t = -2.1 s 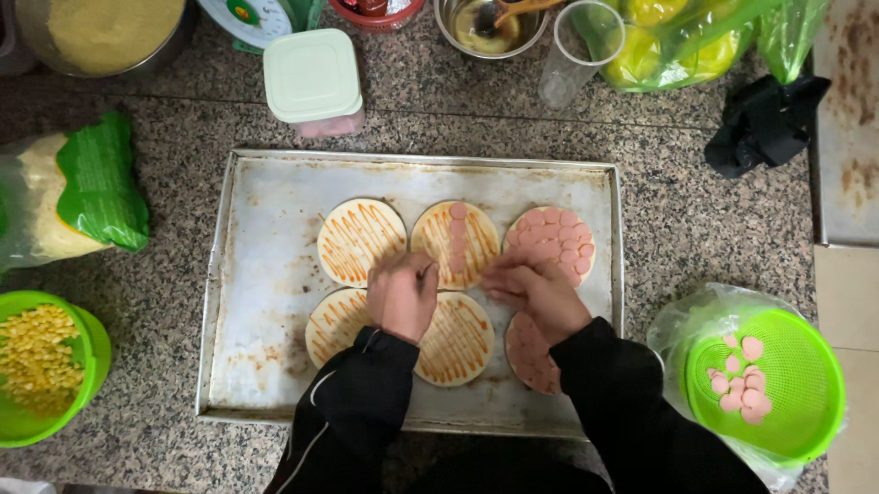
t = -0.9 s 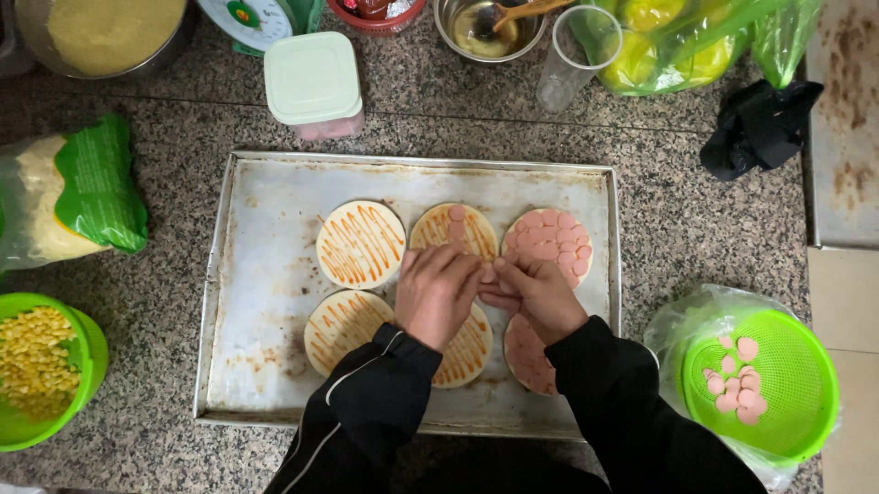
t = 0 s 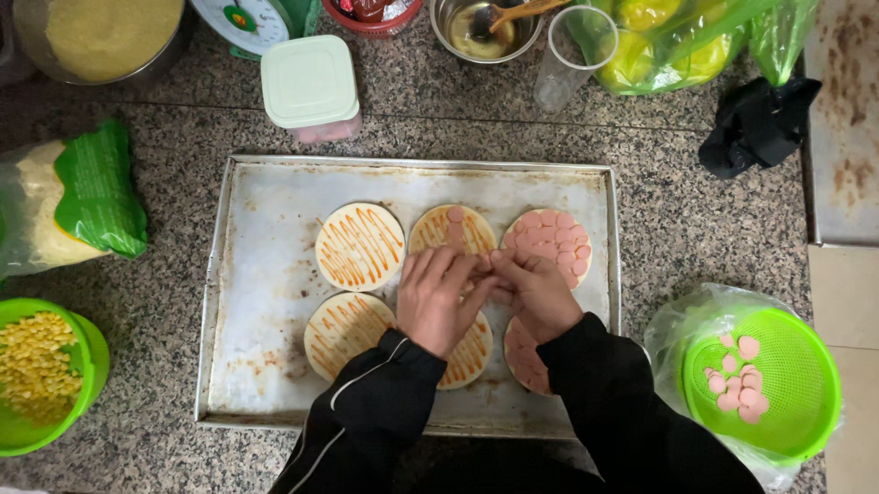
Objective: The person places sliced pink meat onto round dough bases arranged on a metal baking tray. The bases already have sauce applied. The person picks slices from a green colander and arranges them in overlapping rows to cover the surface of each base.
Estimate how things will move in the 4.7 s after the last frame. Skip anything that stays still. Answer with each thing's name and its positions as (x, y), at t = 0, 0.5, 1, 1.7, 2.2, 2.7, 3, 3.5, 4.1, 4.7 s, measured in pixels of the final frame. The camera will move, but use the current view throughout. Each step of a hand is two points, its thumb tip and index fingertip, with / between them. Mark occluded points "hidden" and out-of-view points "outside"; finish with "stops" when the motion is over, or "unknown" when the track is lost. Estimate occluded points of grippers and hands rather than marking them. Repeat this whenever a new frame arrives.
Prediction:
handful of pink meat slices: (501, 279) (494, 254) (495, 241) (486, 243) (492, 250) (490, 249) (492, 251) (489, 245) (502, 246) (483, 255)
round pink meat slice: (486, 265) (410, 226) hidden hidden (436, 212) stops
left hand: (496, 280)/(480, 267) (412, 222)/(410, 230) (437, 211)/(430, 212) (451, 209)/(443, 210) (479, 243)/(476, 236) (474, 235)/(475, 231) (481, 236)/(474, 231) (425, 224)/(423, 227) (424, 217)/(414, 218) (469, 245)/(461, 240)
right hand: (484, 252)/(481, 260) (499, 238)/(498, 254) (494, 236)/(493, 234) (489, 231)/(484, 232) (480, 232)/(478, 230) (482, 230)/(477, 229) (480, 231)/(475, 229) (492, 234)/(492, 242) (508, 228)/(499, 242) (476, 236)/(473, 243)

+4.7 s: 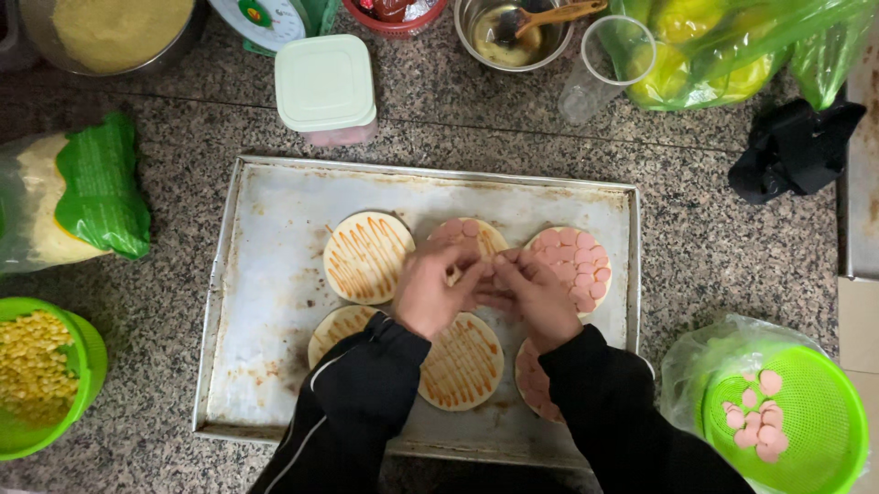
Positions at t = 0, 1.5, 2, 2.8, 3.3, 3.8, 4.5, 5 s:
handful of pink meat slices: (765, 428) (765, 428) (765, 428) (765, 428) (765, 428) (765, 428) (765, 428) (740, 409)
left hand: (488, 266)/(480, 260) (477, 278)/(461, 271) (435, 270)/(431, 267) (421, 262)/(407, 269) (271, 312)/(297, 284) (513, 323)/(550, 300) (749, 422)/(669, 354) (705, 395)/(687, 356)
right hand: (494, 256)/(491, 262) (487, 273)/(475, 273) (492, 269)/(475, 267) (498, 270)/(481, 268) (479, 304)/(462, 297) (655, 349)/(599, 318) (761, 421)/(768, 385) (728, 421)/(739, 365)

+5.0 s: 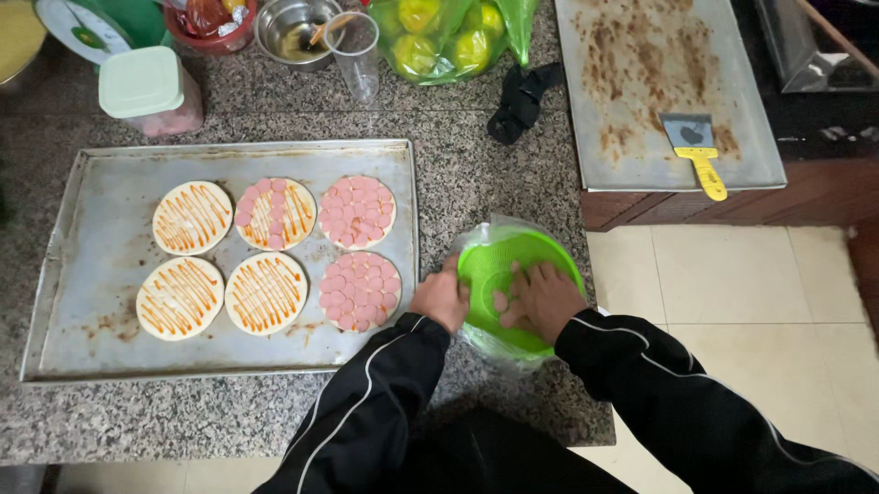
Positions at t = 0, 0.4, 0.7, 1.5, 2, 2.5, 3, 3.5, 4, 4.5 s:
handful of pink meat slices: (522, 307) (529, 295) (529, 279) (349, 264) (253, 257) (265, 239) (272, 244) (269, 242) (281, 244) (267, 235)
left hand: (465, 285)/(457, 261) (461, 281)/(455, 260) (457, 273)/(444, 253) (331, 257)/(331, 251) (220, 246)/(223, 246) (226, 228)/(227, 240) (240, 228)/(237, 236) (249, 236)/(255, 225) (241, 231)/(245, 237) (240, 228)/(235, 228)
right hand: (522, 323)/(518, 272) (527, 308)/(526, 295) (518, 261)/(514, 264) (342, 239)/(340, 246) (241, 249)/(250, 251) (264, 222)/(263, 226) (270, 234)/(272, 229) (264, 232)/(269, 226) (277, 236)/(282, 233) (262, 224)/(267, 223)

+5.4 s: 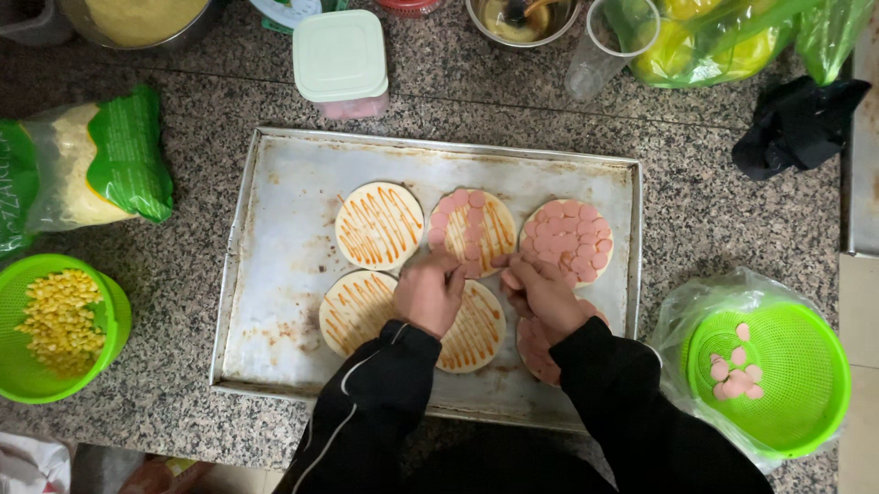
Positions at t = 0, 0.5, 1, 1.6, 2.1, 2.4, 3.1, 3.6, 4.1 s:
handful of pink meat slices: (511, 279) (509, 270) (505, 273) (516, 256) (517, 247) (513, 247) (502, 265) (508, 253) (504, 251)
left hand: (465, 270)/(460, 273) (459, 266)/(448, 269) (500, 278)/(500, 257) (445, 223)/(435, 238) (461, 210)/(454, 208) (459, 211)/(450, 208) (484, 252)/(481, 252) (466, 233)/(458, 238) (459, 223)/(449, 225)
right hand: (513, 260)/(497, 263) (515, 249)/(504, 250) (500, 250)/(498, 244) (512, 240)/(509, 230) (514, 234)/(511, 230) (511, 231)/(510, 229) (494, 241)/(491, 255) (503, 241)/(506, 240) (506, 237)/(500, 235)

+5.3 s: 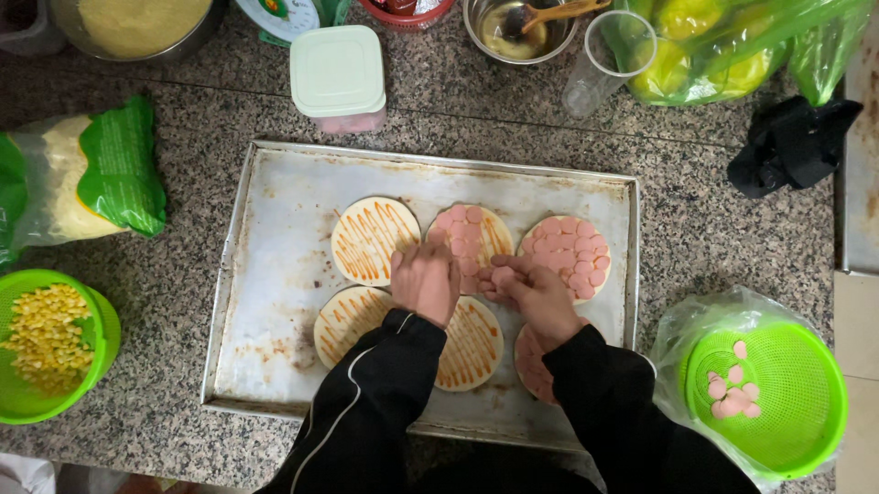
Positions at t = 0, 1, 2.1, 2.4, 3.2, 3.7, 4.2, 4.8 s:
handful of pink meat slices: (501, 279) (501, 283) (495, 278) (495, 277) (496, 274) (513, 284) (546, 264) (540, 264)
left hand: (456, 263)/(447, 264) (483, 277)/(481, 276) (483, 270)/(481, 264) (460, 262)/(456, 259) (446, 249)/(436, 244) (492, 265)/(488, 262) (494, 222)/(488, 224) (487, 217)/(477, 216)
right hand: (501, 283)/(494, 259) (490, 259)/(488, 263) (490, 257)/(488, 264) (494, 256)/(489, 268) (492, 263)/(493, 259) (506, 273)/(502, 266) (543, 248)/(537, 240) (539, 246)/(536, 245)

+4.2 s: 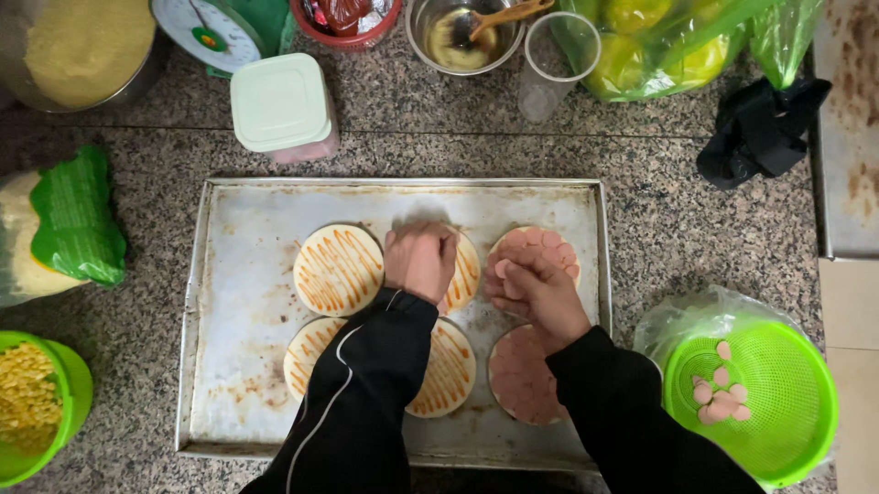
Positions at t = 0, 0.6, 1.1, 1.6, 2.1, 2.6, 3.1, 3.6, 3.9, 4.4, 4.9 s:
left hand: (455, 239)/(450, 242) (447, 235)/(437, 235) (479, 270)/(475, 267) (472, 252)/(466, 255) (461, 241)/(453, 247) (491, 278)/(491, 266) (485, 290)/(483, 289) (465, 264)/(456, 272) (476, 255)/(463, 265) (470, 262)/(457, 265) (488, 290)/(492, 284)
right hand: (504, 264)/(499, 255) (501, 262)/(500, 260) (499, 265)/(492, 261) (501, 284)/(492, 262) (502, 274)/(498, 265) (502, 261)/(498, 269) (492, 271)/(492, 282) (523, 255)/(514, 262) (529, 259)/(525, 258) (516, 259)/(514, 260) (499, 274)/(498, 282)

